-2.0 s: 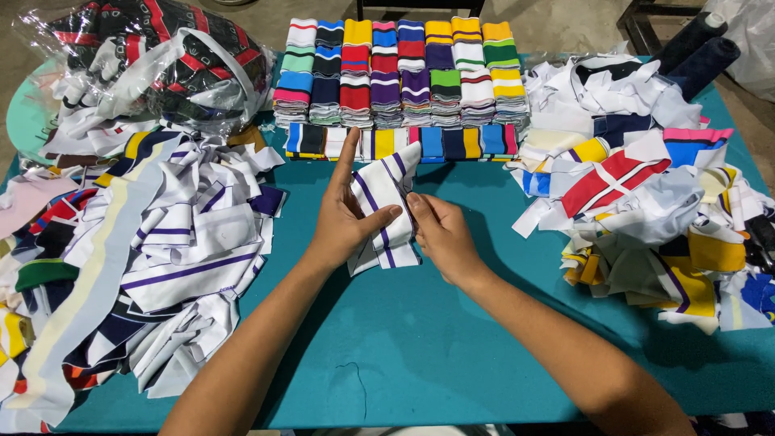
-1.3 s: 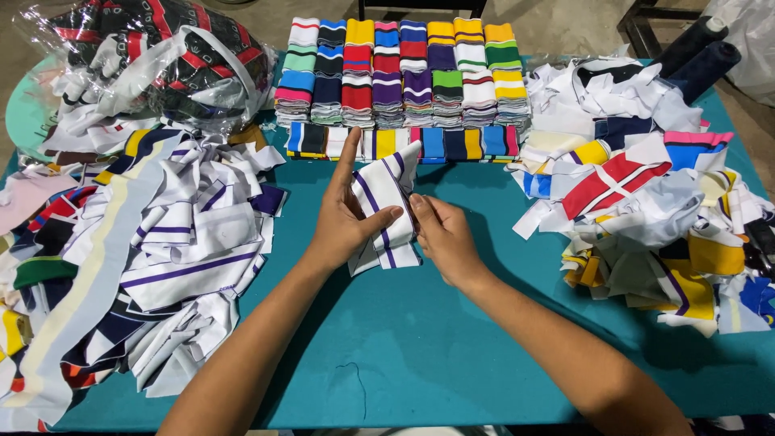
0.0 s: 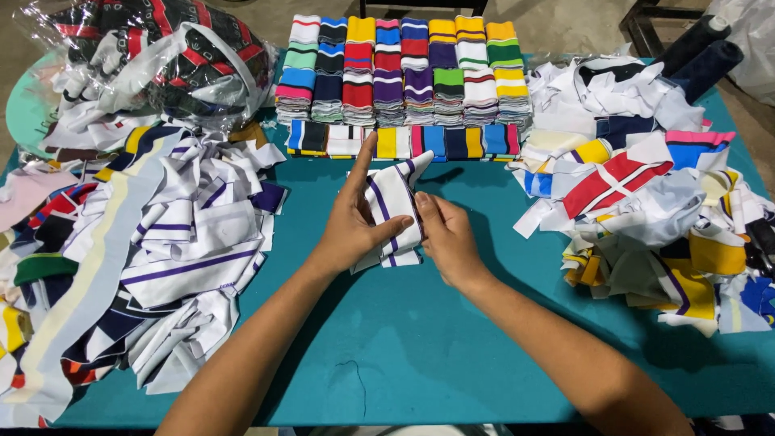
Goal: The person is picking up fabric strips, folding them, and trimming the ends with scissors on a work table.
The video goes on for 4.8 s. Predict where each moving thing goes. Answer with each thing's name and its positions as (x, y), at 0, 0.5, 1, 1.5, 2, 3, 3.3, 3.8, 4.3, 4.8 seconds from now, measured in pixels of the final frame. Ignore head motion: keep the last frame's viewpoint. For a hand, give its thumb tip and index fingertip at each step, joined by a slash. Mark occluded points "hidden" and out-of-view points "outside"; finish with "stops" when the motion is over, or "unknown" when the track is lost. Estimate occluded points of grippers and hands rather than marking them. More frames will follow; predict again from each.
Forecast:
white fabric strip with purple stripes: (394, 206) (395, 207) (396, 207) (396, 206) (395, 209) (393, 207) (381, 197) (392, 218) (400, 211) (397, 218)
red and green thread snips: (417, 206) (416, 205) (416, 206) (416, 204) (417, 207) (419, 206) (444, 201) (440, 186) (455, 183) (454, 187)
left hand: (414, 224)/(372, 133) (413, 224)/(374, 132) (415, 228)/(372, 133) (414, 228)/(368, 127) (417, 235)/(377, 132) (406, 224)/(362, 131) (378, 190)/(338, 122) (398, 204)/(399, 162) (400, 219)/(392, 148) (372, 179)/(389, 200)
right hand: (418, 191)/(419, 227) (418, 192)/(421, 228) (417, 192)/(420, 228) (417, 192)/(418, 228) (420, 193)/(420, 227) (419, 191)/(419, 231) (423, 186)/(422, 211) (417, 188)/(418, 194) (431, 184)/(441, 184) (448, 211)/(442, 203)

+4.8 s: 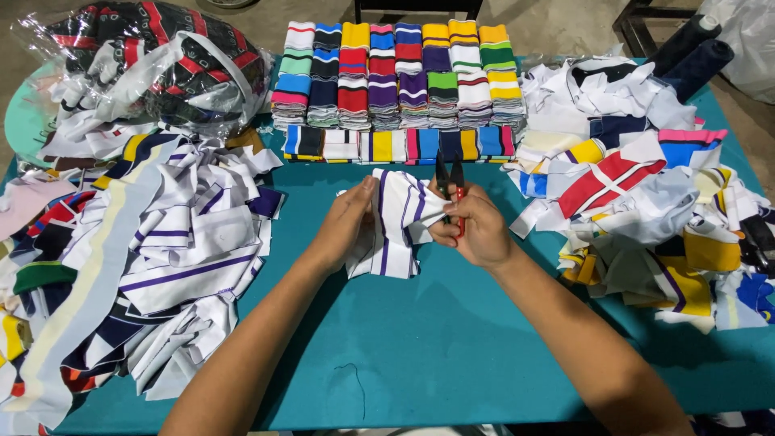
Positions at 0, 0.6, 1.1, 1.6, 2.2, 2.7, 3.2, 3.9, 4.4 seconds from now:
white fabric strip with purple stripes: (396, 218) (402, 251) (448, 237) (415, 234) (412, 232) (394, 230) (402, 229) (393, 220) (388, 218)
red and green thread snips: (452, 187) (459, 229) (541, 143) (464, 174) (508, 158) (444, 176) (458, 158) (431, 191) (401, 197)
left hand: (370, 180)/(388, 200) (365, 177)/(378, 168) (416, 244)/(411, 245) (385, 204)/(386, 206) (388, 277)/(399, 275) (409, 212)/(393, 212) (402, 191)/(398, 193) (383, 183)/(375, 167) (388, 191)/(368, 162)
right hand: (446, 211)/(440, 203) (473, 261)/(461, 260) (541, 178)/(524, 188) (447, 183)/(431, 174) (466, 193)/(440, 164) (415, 202)/(415, 162) (424, 174)/(422, 158) (441, 174)/(415, 202) (408, 186)/(408, 235)

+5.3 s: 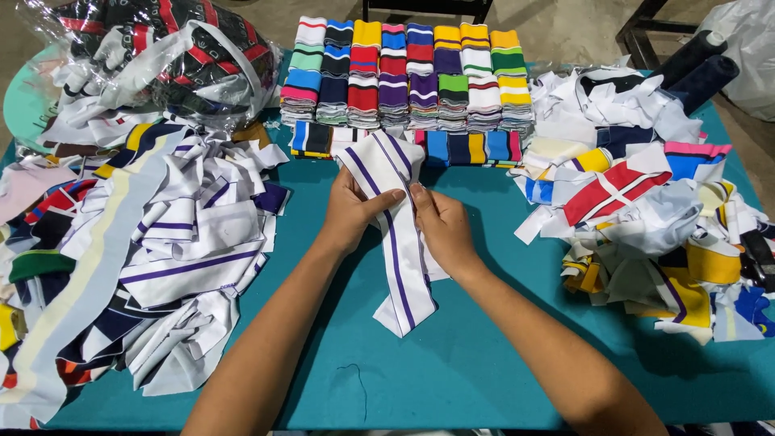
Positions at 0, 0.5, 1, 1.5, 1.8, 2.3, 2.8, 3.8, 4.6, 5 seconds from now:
white fabric strip with purple stripes: (396, 218) (396, 216) (398, 217) (400, 220) (401, 221) (402, 223) (403, 225) (405, 230) stops
left hand: (403, 195)/(380, 163) (403, 196)/(380, 162) (407, 198)/(384, 162) (409, 201)/(390, 163) (410, 203)/(391, 166) (411, 206)/(392, 165) (415, 207)/(395, 167) (415, 213)/(402, 170) (414, 218)/(405, 175) (416, 220)/(407, 174)

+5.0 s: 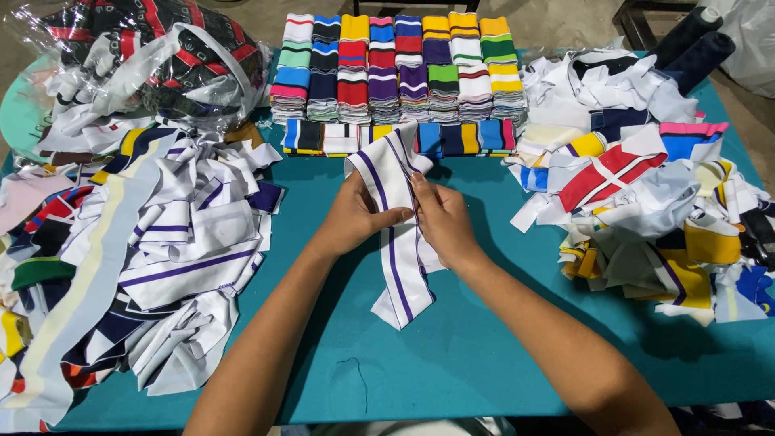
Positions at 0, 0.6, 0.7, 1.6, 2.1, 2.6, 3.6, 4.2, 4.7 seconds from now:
left hand: (408, 213)/(398, 168) (405, 214)/(396, 167) (405, 213)/(396, 165) (410, 222)/(403, 173) (409, 223)/(404, 171) (408, 223)/(404, 175) (410, 231)/(410, 178) (406, 238)/(411, 180) (404, 228)/(394, 167)

